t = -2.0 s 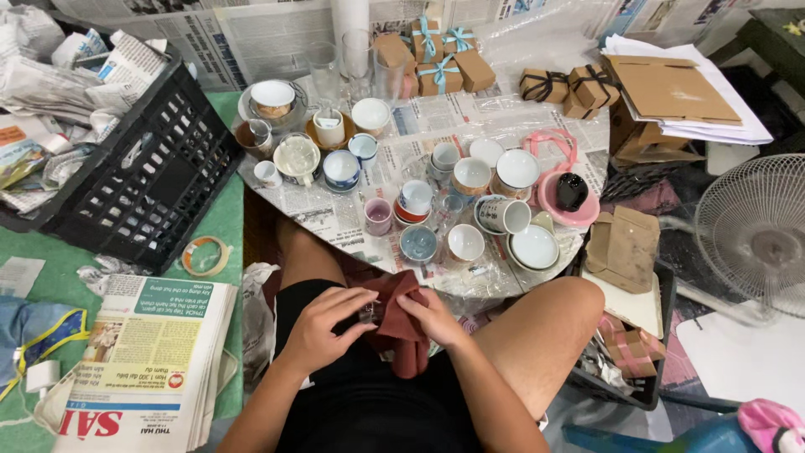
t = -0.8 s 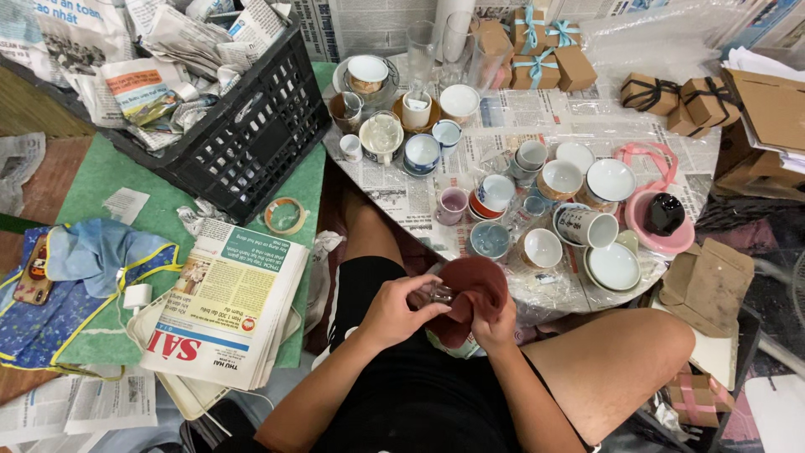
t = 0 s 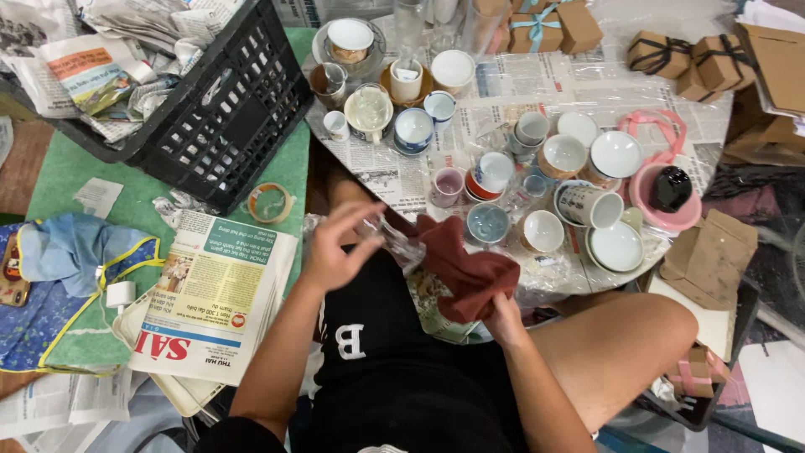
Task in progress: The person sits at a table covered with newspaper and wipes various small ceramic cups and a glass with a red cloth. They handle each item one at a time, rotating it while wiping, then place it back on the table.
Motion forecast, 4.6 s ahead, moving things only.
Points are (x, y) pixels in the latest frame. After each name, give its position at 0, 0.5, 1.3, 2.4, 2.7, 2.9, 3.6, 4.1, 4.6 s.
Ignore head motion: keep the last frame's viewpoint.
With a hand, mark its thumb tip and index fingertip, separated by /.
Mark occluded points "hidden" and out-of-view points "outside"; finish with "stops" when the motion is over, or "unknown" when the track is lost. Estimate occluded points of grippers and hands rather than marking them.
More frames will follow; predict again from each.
red cloth: (465, 268) (433, 310) (428, 283) (463, 273) (473, 280) (486, 287) (497, 261) (508, 240) (499, 260)
small clear shot glass: (392, 240) (314, 111) (326, 110) (420, 125) (423, 125) (426, 131) (413, 125) stops
small clear glass: hidden hidden hidden hidden hidden hidden hidden (483, 123) (420, 225)
left hand: (381, 240)/(382, 207) (328, 115)/(312, 90) (339, 113)/(325, 87) (432, 132)/(427, 106) (431, 135)/(430, 107) (433, 139)/(428, 109) (474, 147)/(503, 137) (484, 138)/(495, 108) (414, 217)/(425, 187)
right hand: (501, 283)/(484, 265) (464, 284)/(435, 286) (455, 262)/(432, 273) (462, 261)/(443, 278) (475, 270)/(457, 288) (480, 271)/(463, 290) (492, 248)/(477, 269) (504, 225)/(492, 250) (483, 269)/(476, 255)

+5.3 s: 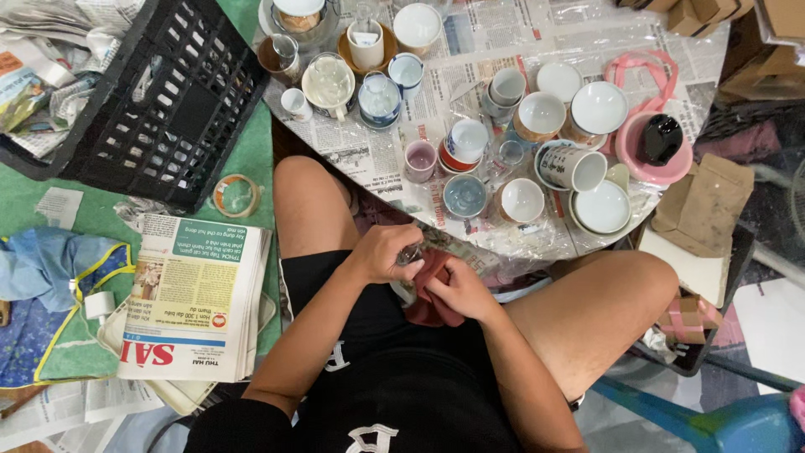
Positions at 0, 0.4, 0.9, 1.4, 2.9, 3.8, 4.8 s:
red cloth: (433, 289) (436, 253) (460, 245) (460, 246) (465, 240) (454, 277) (444, 266)
small clear glass: (410, 255) (413, 236) (425, 236) (427, 238) (426, 231) (422, 243) (422, 237)
left hand: (423, 260)/(416, 240) (425, 236)/(419, 223) (427, 226)/(424, 248) (437, 245)/(435, 236) (429, 243)/(430, 233) (437, 259)/(444, 234) (423, 231)/(428, 236)
right hand: (424, 279)/(425, 268) (424, 257)/(438, 246) (450, 250)/(453, 237) (462, 239)/(455, 237) (466, 240)/(459, 229) (453, 261)/(448, 268) (450, 249)/(439, 235)

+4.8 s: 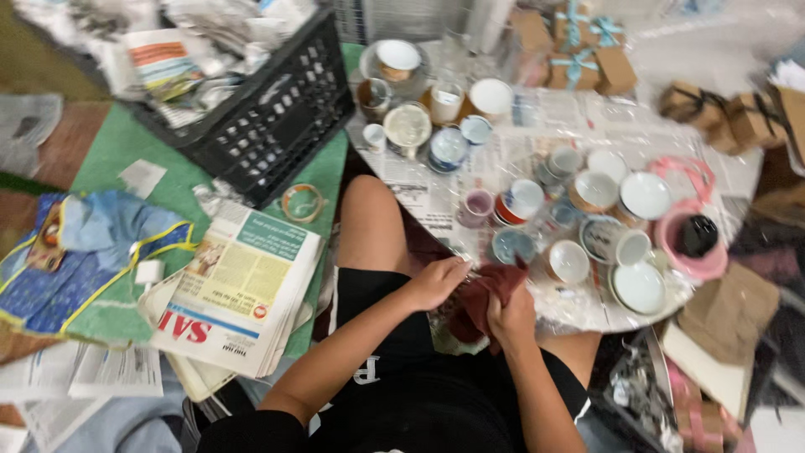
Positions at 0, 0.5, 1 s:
red cloth: (484, 299) (471, 307) (498, 287)
small clear glass: (463, 271) (441, 284) (453, 297)
left hand: (467, 264)/(467, 271) (450, 301)/(437, 274) (450, 298)/(446, 298)
right hand: (492, 285)/(484, 269) (490, 273)/(479, 270) (490, 304)/(487, 280)

